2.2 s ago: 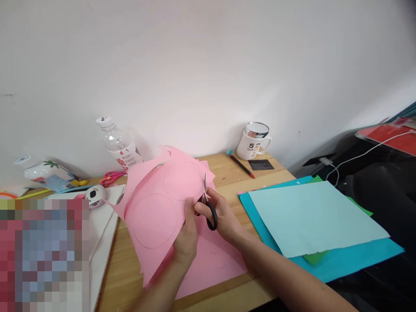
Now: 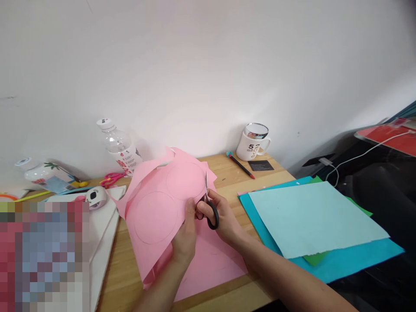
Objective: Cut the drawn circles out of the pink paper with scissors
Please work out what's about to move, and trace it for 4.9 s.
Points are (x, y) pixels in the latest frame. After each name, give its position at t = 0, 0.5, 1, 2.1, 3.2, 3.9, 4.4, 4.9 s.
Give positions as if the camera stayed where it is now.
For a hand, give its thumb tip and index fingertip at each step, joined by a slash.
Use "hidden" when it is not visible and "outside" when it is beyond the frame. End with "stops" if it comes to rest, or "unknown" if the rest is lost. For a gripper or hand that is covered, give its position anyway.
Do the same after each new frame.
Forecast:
right hand: (195, 205)/(202, 207) (195, 205)/(201, 208) (192, 212)/(205, 209) (193, 209)/(201, 207) (192, 214)/(203, 205) (192, 212)/(203, 205) (189, 220)/(200, 203) (190, 218)/(200, 204)

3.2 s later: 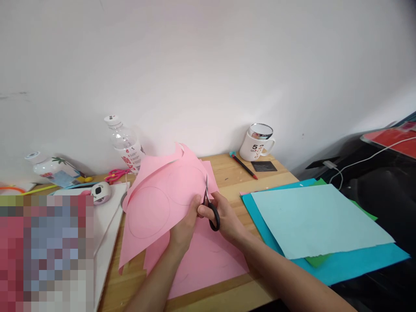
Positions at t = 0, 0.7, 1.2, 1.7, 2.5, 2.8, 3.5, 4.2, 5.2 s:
pink paper with drawn circles: (166, 194) (164, 192) (163, 193) (162, 191) (162, 189) (161, 188) (162, 187) stops
left hand: (198, 195)/(194, 192) (197, 195)/(198, 204) (197, 196)/(193, 194) (198, 196)/(194, 194) (199, 195)/(200, 206) (199, 195)/(200, 208) unknown
right hand: (195, 210)/(206, 203) (195, 209)/(206, 203) (193, 216)/(203, 201) (193, 215)/(203, 202) (193, 213)/(198, 199) stops

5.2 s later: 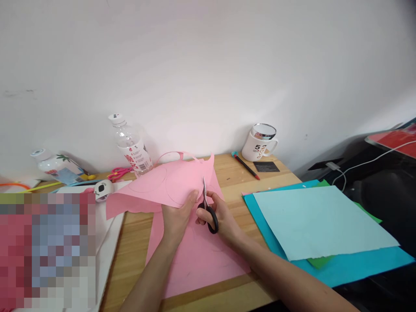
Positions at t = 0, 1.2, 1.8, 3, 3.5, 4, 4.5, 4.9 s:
pink paper with drawn circles: (166, 183) (168, 183) (172, 182) (174, 182) (177, 182) stops
left hand: (195, 190)/(187, 188) (197, 192)/(193, 193) (199, 194)/(194, 193) (198, 193)/(193, 192) (198, 194)/(194, 192) (200, 195)/(197, 193) (199, 195)/(197, 194) (200, 196)/(196, 190)

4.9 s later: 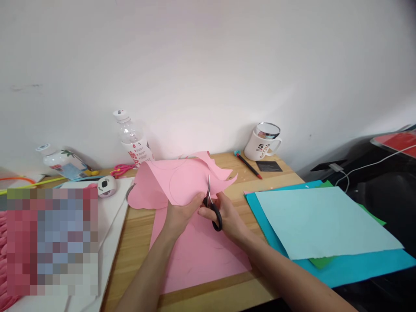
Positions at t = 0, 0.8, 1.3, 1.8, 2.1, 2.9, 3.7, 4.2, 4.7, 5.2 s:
pink paper with drawn circles: (182, 179) (182, 179) (183, 178) (187, 178) (190, 178) stops
right hand: (197, 212)/(203, 197) (197, 208)/(205, 198) (197, 211)/(205, 205) (195, 215)/(200, 208) (195, 214)/(201, 208) (198, 209)/(201, 206) (200, 208)/(203, 208) (200, 208)/(202, 212) (197, 211)/(201, 203) (197, 210)/(203, 206)

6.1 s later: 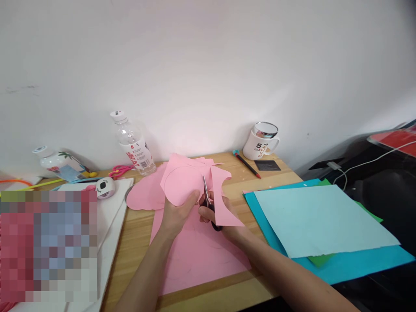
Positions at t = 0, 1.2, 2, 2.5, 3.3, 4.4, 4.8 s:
black-handled scissors: (207, 202) (207, 200) (208, 201) (208, 201) (222, 206) (211, 201) (211, 200)
pink paper with drawn circles: (190, 180) (192, 180) (192, 180) (191, 179) (196, 175) (201, 177) (201, 177)
left hand: (197, 191)/(196, 190) (201, 192)/(199, 194) (199, 192)/(198, 190) (198, 188)/(197, 193) (190, 184)/(194, 185) (194, 187)/(192, 187) (194, 187)/(191, 187)
right hand: (200, 211)/(202, 209) (199, 209)/(200, 212) (199, 213)/(205, 220) (200, 213)/(205, 216) (231, 220)/(217, 219) (201, 214)/(207, 210) (202, 212)/(208, 209)

